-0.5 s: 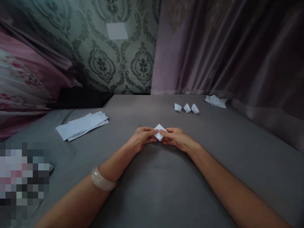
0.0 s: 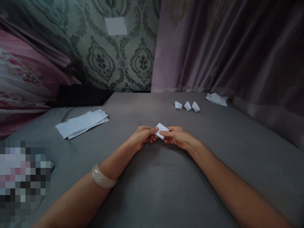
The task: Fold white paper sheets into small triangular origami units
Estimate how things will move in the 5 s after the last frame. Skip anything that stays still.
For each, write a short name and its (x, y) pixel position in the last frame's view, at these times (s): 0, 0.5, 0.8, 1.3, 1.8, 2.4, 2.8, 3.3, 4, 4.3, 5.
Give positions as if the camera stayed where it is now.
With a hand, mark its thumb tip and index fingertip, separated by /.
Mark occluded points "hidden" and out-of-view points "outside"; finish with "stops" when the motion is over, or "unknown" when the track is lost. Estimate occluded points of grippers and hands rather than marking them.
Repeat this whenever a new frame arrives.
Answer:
small folded white paper diamond: (161, 131) (161, 138) stops
left hand: (158, 129)/(158, 133) (159, 134)/(154, 142) (159, 136)/(157, 136) (153, 142)/(160, 142) (156, 141)/(157, 143) (157, 136)/(155, 141) (157, 135)/(154, 140) stops
right hand: (159, 133)/(160, 133) (160, 137)/(163, 142) (162, 137)/(168, 139) (165, 140)/(159, 140) (165, 144)/(160, 143) (166, 136)/(165, 140) (165, 135)/(167, 140) stops

